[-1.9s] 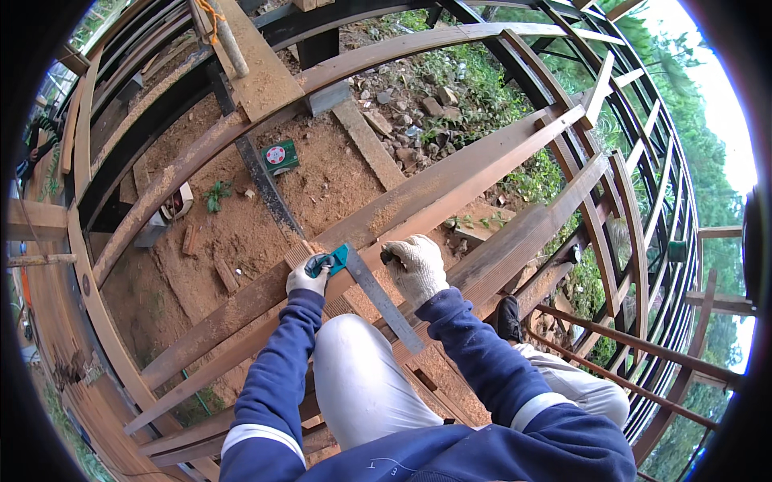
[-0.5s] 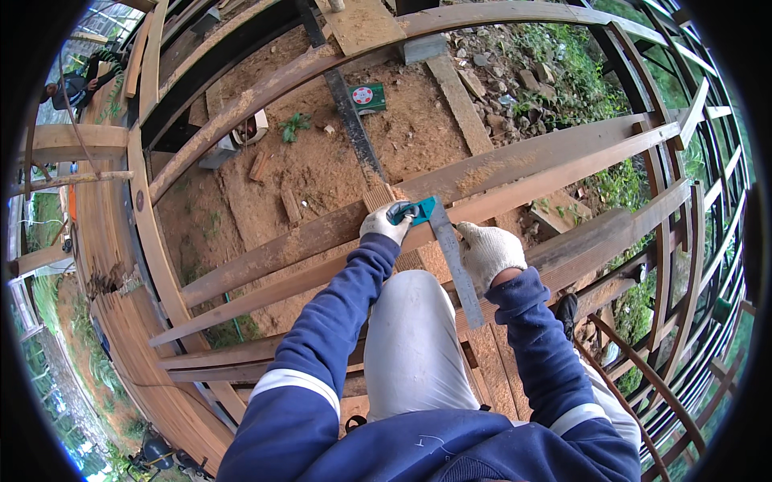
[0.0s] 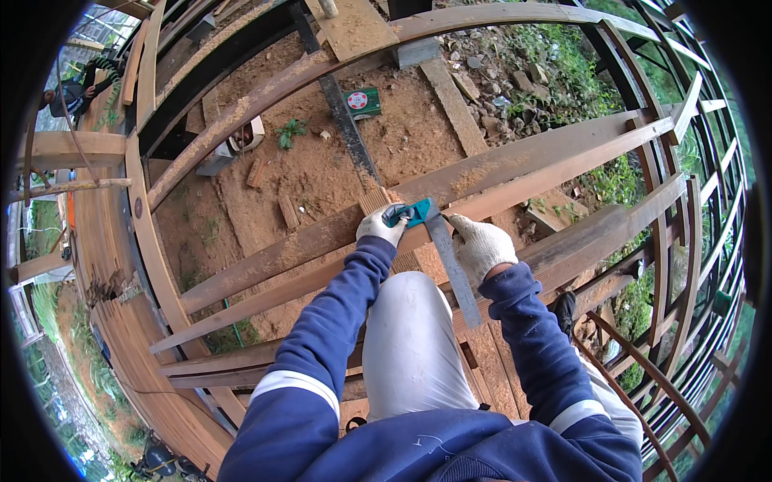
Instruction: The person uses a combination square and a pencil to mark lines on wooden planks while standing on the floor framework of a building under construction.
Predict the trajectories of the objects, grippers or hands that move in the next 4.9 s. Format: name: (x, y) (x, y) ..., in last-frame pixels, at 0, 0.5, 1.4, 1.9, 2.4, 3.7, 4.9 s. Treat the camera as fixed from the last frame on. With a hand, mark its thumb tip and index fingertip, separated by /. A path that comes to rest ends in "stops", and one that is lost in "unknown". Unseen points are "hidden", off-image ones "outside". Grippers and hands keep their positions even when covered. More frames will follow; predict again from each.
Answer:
try square with teal handle: (443, 241) (441, 234) (571, 198) (489, 296) (425, 233) (572, 260) (506, 235)
pencil: (448, 219) (480, 248) (638, 226) (650, 287) (623, 272) hidden hidden
long grooved wooden plank: (413, 239) (413, 239) (413, 239) (413, 239) (413, 239) (423, 222) (405, 209)
left hand: (404, 218)/(401, 208) (401, 210)/(395, 208) (397, 222)/(393, 203) (430, 281)/(440, 272) (396, 270)/(402, 272) (443, 251)/(420, 206) (408, 217)/(384, 189)
right hand: (461, 237)/(456, 223) (477, 273)/(472, 262) (605, 281)/(619, 242) (626, 340)/(620, 314) (613, 293)/(617, 262) (524, 311)/(535, 300) (521, 291)/(526, 278)

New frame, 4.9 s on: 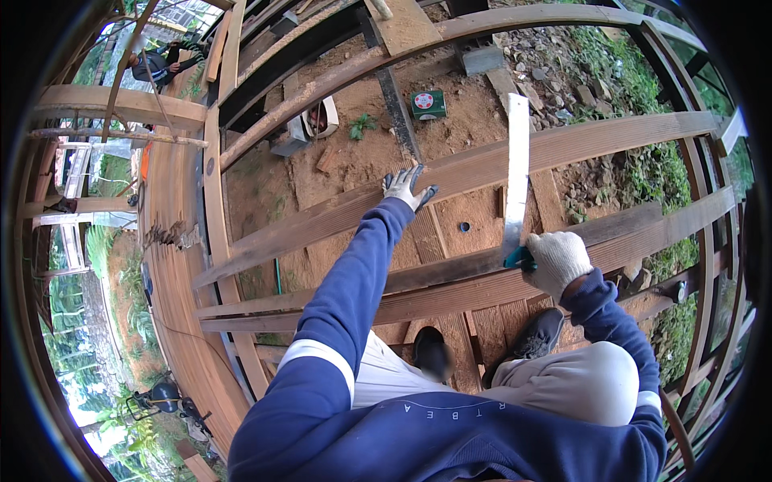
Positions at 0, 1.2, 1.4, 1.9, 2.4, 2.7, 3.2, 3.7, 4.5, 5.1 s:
try square with teal handle: (515, 205) (443, 173) (445, 176) (445, 175) (445, 171) (446, 169) (441, 164) (438, 166) (438, 203) (435, 197)
pencil: hidden hidden hidden (498, 209) (512, 207) (503, 200) (489, 203) (479, 205) (467, 135) (478, 131)
long grooved wooden plank: (432, 183) (424, 183) (424, 183) (424, 183) (424, 183) (424, 183) (424, 183) (422, 182) (412, 190) (421, 185)
right hand: (528, 269)/(535, 255) (495, 211)/(490, 187) (496, 210)/(490, 184) (496, 209)/(487, 180) (510, 210)/(499, 174) (502, 206)/(497, 167) (486, 211)/(485, 171) (489, 201)/(481, 170) (468, 147)/(468, 153) (466, 145)/(467, 149)

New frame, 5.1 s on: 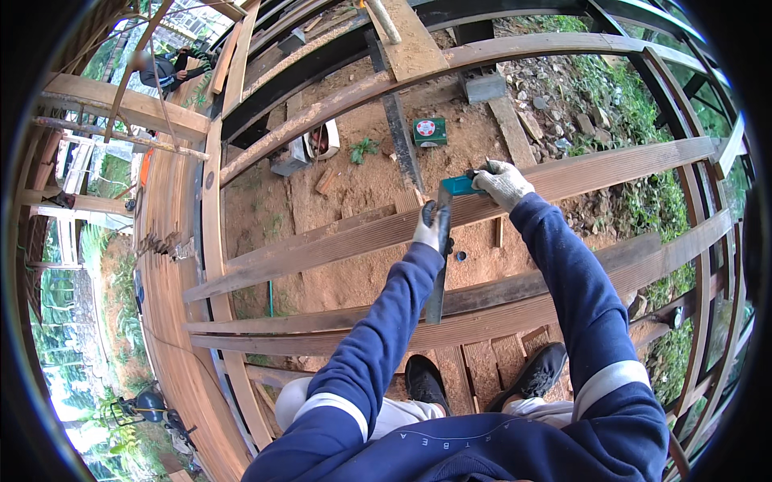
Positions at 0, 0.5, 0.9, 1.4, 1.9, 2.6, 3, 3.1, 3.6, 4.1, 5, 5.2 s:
try square with teal handle: (442, 229) (434, 205) (452, 222) (454, 229) (457, 222) (438, 208) (445, 212) (451, 212) (452, 216) (457, 221) stops
pencil: (489, 165) (478, 211) (469, 246) (478, 251) (487, 240) (465, 229) (469, 237) (477, 239) (477, 250) (481, 257) (485, 267) (484, 267)
left hand: (449, 213)/(440, 200) (436, 201)/(443, 199) (427, 191)/(407, 172) (433, 196)/(420, 181) (444, 241)/(421, 193) (426, 191)/(398, 164) (426, 187)/(402, 169) (431, 188)/(407, 169) (432, 193)/(411, 173) (432, 189)/(419, 178) (430, 192)/(422, 181) (438, 197)/(422, 179)
right hand: (476, 179)/(476, 183) (451, 257)/(451, 256) (463, 262)/(460, 261) (475, 269)/(472, 263) (480, 257)/(472, 255) (465, 248)/(459, 246) (467, 258)/(463, 256) (472, 259)/(467, 257) (475, 262)/(468, 262) (478, 270)/(473, 270) (476, 280)/(473, 277) (477, 279)/(473, 278)

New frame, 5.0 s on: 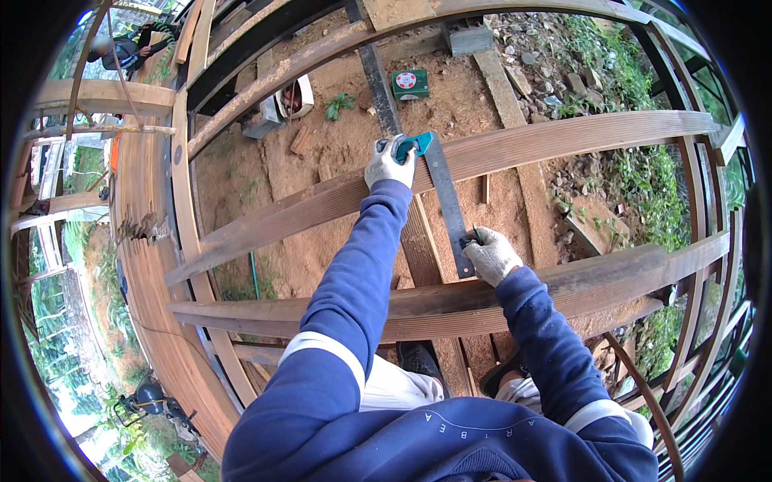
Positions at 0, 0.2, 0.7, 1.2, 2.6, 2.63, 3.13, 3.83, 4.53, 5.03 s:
try square with teal handle: (444, 188) (444, 187) (447, 187) (451, 188) (451, 186) (451, 186) (450, 185) (457, 184) (640, 239) (628, 219)
pencil: (476, 234) (475, 234) (480, 232) (499, 213) (458, 174) (459, 176) (449, 153) hidden hidden hidden
long grooved wooden plank: (419, 174) (419, 174) (419, 174) (419, 174) (419, 174) (419, 174) (419, 174) (419, 174) (411, 186) (404, 202)
left hand: (412, 151)/(403, 138) (421, 156)/(403, 136) (424, 157)/(406, 137) (429, 159)/(406, 137) (434, 160)/(408, 136) (434, 159)/(408, 136) (430, 160)/(408, 134) (439, 149)/(420, 135) (372, 223)/(357, 180) (362, 237)/(348, 204)
right hand: (468, 248)/(463, 245) (469, 248)/(464, 246) (470, 244)/(466, 245) (494, 224)/(488, 205) (467, 185)/(466, 180) (468, 188)/(467, 183) (459, 167)/(457, 156) (466, 232)/(459, 229) (642, 314)/(634, 300) (630, 283)/(623, 271)

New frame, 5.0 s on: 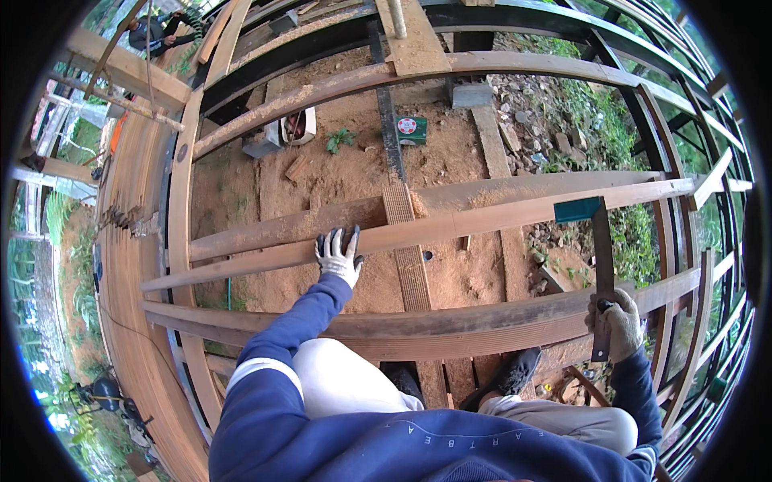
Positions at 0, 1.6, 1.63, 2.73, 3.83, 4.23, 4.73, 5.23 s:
try square with teal handle: (603, 253) (715, 293) (694, 259) (646, 252) (717, 393) (664, 474) outside (209, 385)
long grooved wooden plank: (408, 233) (252, 259) stops
left hand: (361, 262)/(355, 228) (430, 313)/(436, 286) (430, 311)/(435, 284) (403, 396)/(404, 379) outside outside unknown
right hand: (605, 305)/(599, 297) (656, 397)/(672, 363) (654, 390)/(668, 358) (619, 320)/(615, 304) unknown

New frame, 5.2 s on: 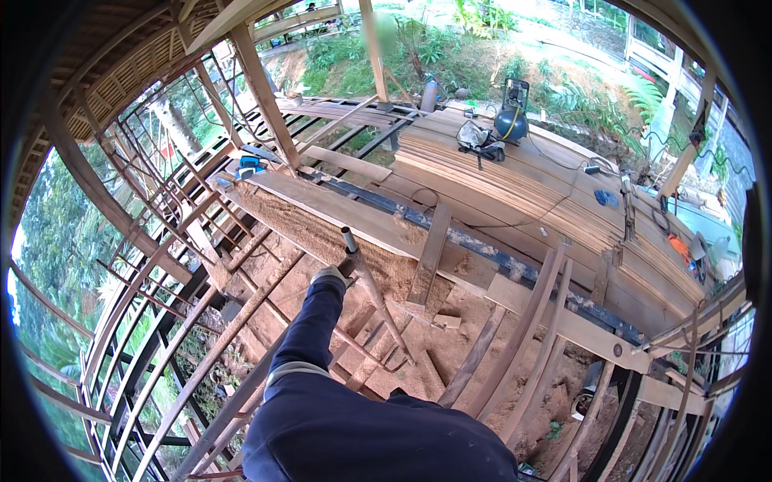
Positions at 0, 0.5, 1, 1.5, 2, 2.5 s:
try square with teal handle: (499, 471) (512, 441) (522, 415) (573, 356) (573, 354) (563, 314)
left hand: (356, 281)/(336, 275) (347, 281)/(325, 275) (332, 284)/(313, 264) (465, 299)/(463, 275) (470, 281)/(462, 268) (466, 284)/(459, 282)
right hand: (479, 417)/(478, 419) (495, 439)/(495, 442) (516, 434)/(518, 437) (566, 379)/(564, 379) (568, 368)/(567, 375) (571, 325)/(571, 331)

